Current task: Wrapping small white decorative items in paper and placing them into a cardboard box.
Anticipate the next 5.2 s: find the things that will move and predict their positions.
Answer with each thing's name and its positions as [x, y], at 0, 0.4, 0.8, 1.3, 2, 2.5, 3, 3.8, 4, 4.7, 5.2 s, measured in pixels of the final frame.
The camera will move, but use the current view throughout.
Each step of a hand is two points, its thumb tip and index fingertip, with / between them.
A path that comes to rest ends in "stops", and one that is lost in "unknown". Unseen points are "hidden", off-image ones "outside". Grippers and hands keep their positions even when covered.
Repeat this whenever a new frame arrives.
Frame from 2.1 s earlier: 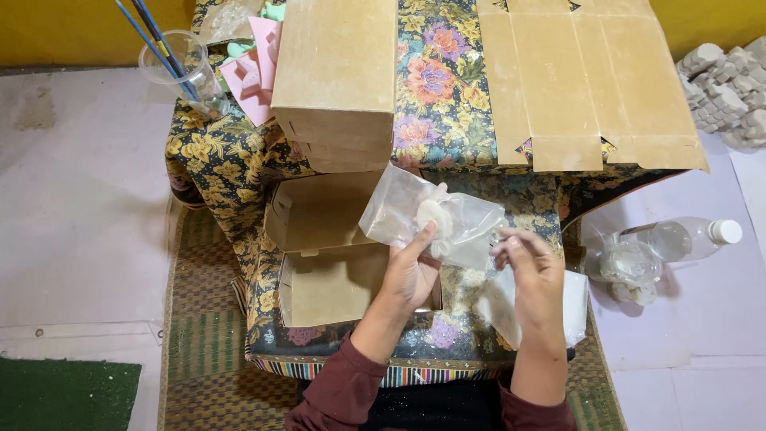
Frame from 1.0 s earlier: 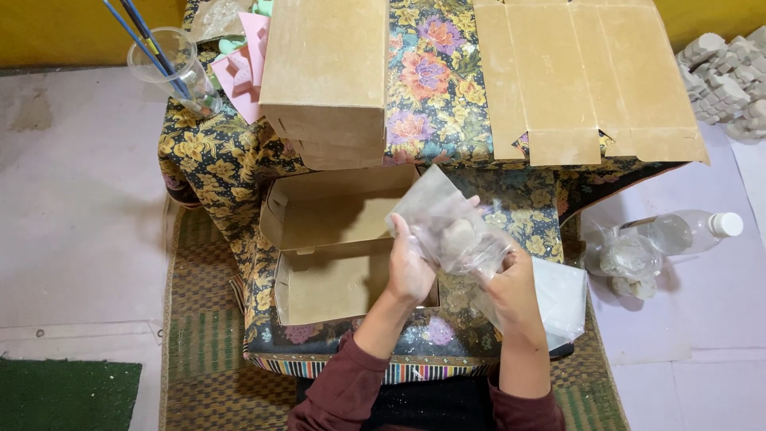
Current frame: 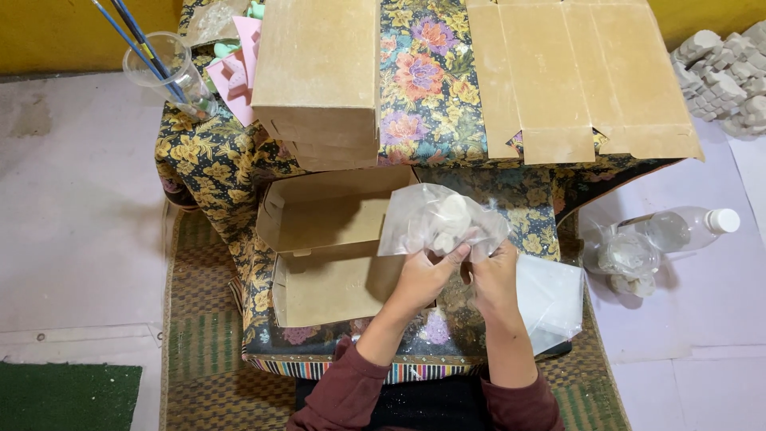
clear plastic bag with white plaster figure: [448, 220] [441, 213] [439, 213] [442, 212] [445, 216] [454, 211] [452, 222] [444, 245] [443, 253] [439, 250] [450, 267]
left hand: [475, 242]/[463, 237] [459, 237]/[453, 223] [449, 231]/[440, 231] [464, 233]/[446, 218] [473, 231]/[460, 232] [461, 236]/[427, 228] [372, 216]/[424, 193] [441, 272]/[432, 275] [431, 255]/[431, 269] [448, 266]/[430, 237] [434, 272]/[452, 250]
right hand: [466, 218]/[460, 234] [457, 235]/[456, 224] [456, 233]/[455, 214] [494, 232]/[474, 231] [476, 219]/[463, 209] [469, 222]/[469, 211] [502, 202]/[491, 201] [499, 233]/[485, 234] [455, 278]/[446, 258] [464, 266]/[480, 291] [473, 300]/[476, 301]

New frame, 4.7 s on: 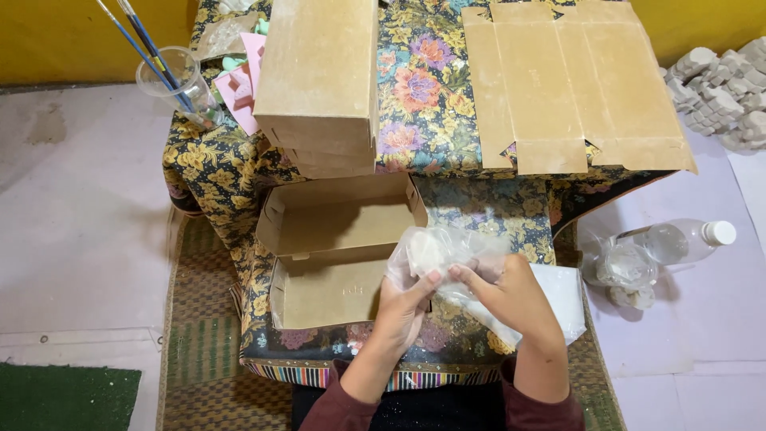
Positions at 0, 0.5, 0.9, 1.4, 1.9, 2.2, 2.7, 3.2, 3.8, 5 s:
clear plastic bag with white plaster figure: [433, 255] [444, 273] [435, 263] [427, 276] [452, 242] [450, 238] [398, 223] [428, 235] [443, 255] [460, 219]
left hand: [442, 271]/[426, 243] [428, 277]/[447, 256] [432, 289]/[421, 258] [397, 268]/[436, 239] [430, 277]/[409, 271] [427, 262]/[422, 263] [384, 258]/[379, 238] [460, 242]/[443, 231] [444, 194]/[421, 216] [448, 230]/[434, 236]
right hand: [457, 271]/[473, 296] [466, 305]/[469, 306] [483, 282]/[458, 277] [482, 305]/[459, 311] [533, 237]/[550, 174] [451, 241]/[450, 265] [422, 242]/[423, 237] [434, 271]/[435, 260] [442, 273]/[444, 264] [474, 231]/[461, 247]

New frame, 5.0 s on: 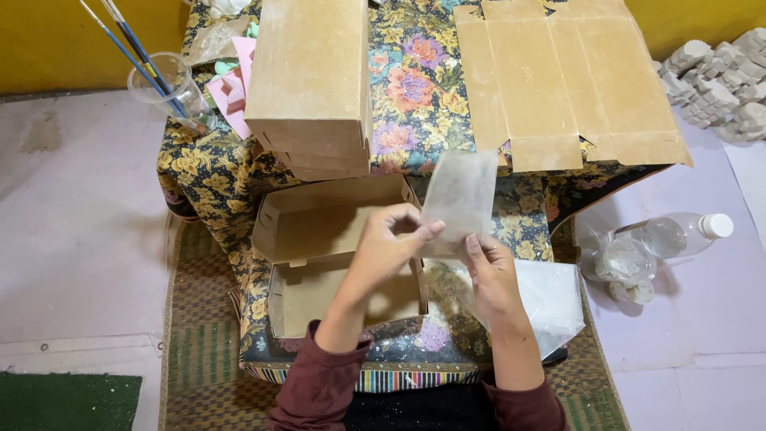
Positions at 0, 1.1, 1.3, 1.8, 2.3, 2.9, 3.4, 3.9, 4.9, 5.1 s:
clear plastic bag with white plaster figure: [455, 218] [437, 237] [440, 251] [428, 278] [418, 271] [422, 274] [423, 276] [427, 264] [406, 277] [405, 280]
left hand: [443, 229]/[429, 235] [432, 270]/[426, 229] [401, 273]/[412, 268] [403, 267]/[400, 252] [427, 283]/[405, 242] [416, 271]/[418, 251] [407, 281]/[410, 279] [406, 334]/[400, 317] [407, 342]/[407, 324] [407, 341]/[408, 324]
right hand: [469, 229]/[457, 246] [457, 258]/[452, 241] [457, 268]/[463, 269] [455, 265]/[444, 262] [444, 263]/[439, 273] [446, 270]/[435, 264] [428, 281]/[433, 273] [437, 260]/[443, 273] [420, 277]/[426, 279] [422, 283]/[422, 277]

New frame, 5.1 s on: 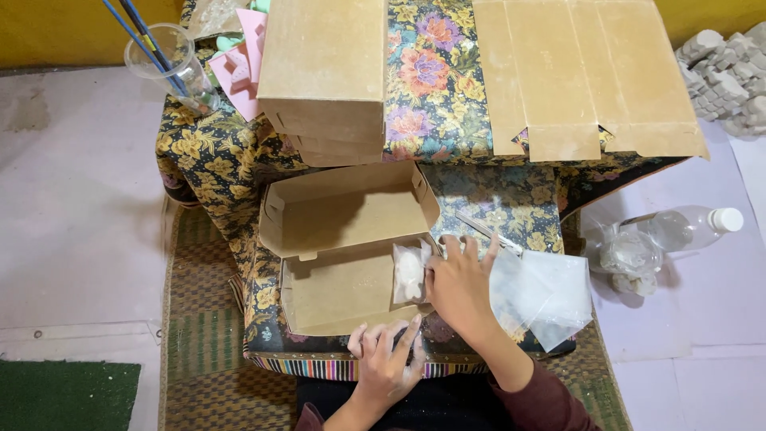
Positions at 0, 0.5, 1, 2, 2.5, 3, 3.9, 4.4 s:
white plaster spiral shell: hidden hidden hidden hidden outside outside [442, 259] [444, 253]
empty clear plastic bag: [522, 293] [509, 299] [496, 292] hidden hidden [513, 301] stops
left hand: [417, 336]/[418, 319] [420, 334]/[427, 321] [431, 306]/[390, 269] unknown
right hand: [431, 276]/[431, 271] [500, 266]/[497, 251] [514, 280]/[515, 271] outside outside outside [492, 251]/[491, 238] [502, 245]/[499, 236]

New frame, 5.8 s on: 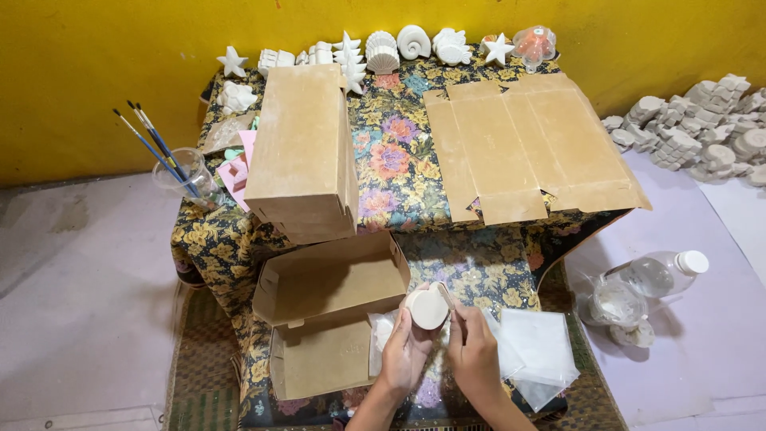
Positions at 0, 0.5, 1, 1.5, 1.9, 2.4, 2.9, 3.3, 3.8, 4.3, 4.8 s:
thin metal scraping tool: [451, 305] [422, 322] [449, 304] [452, 306] [457, 306] [450, 302] [445, 310] [441, 335] [446, 316] [444, 319] [427, 326]
left hand: [404, 309]/[425, 287] [404, 307]/[427, 285] [409, 312]/[425, 288] [424, 327]/[424, 285] [424, 331]/[428, 291] [425, 330]/[428, 289] [424, 332]/[427, 289] [424, 332]/[427, 289] [423, 330]/[423, 286] [403, 311]/[419, 284] [401, 313]/[417, 287]
right hand: [453, 321]/[451, 315] [426, 349]/[427, 333] [455, 323]/[453, 318] [457, 321]/[456, 304] [463, 320]/[458, 307] [456, 315]/[455, 302] [454, 326]/[448, 309] [446, 347]/[442, 332] [449, 328]/[449, 327] [442, 333]/[438, 324] [438, 345]/[428, 325]

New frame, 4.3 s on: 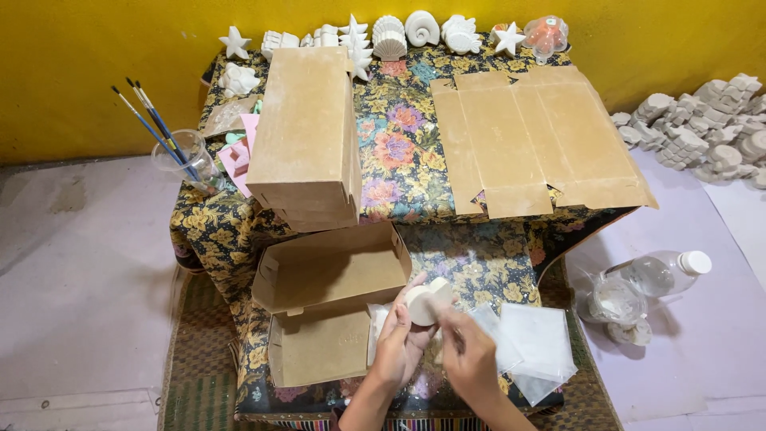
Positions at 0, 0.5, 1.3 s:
thin metal scraping tool: [443, 312] [424, 320] [457, 298]
right hand: [442, 326]/[438, 318] [437, 338]/[429, 319] [459, 305]/[455, 300]

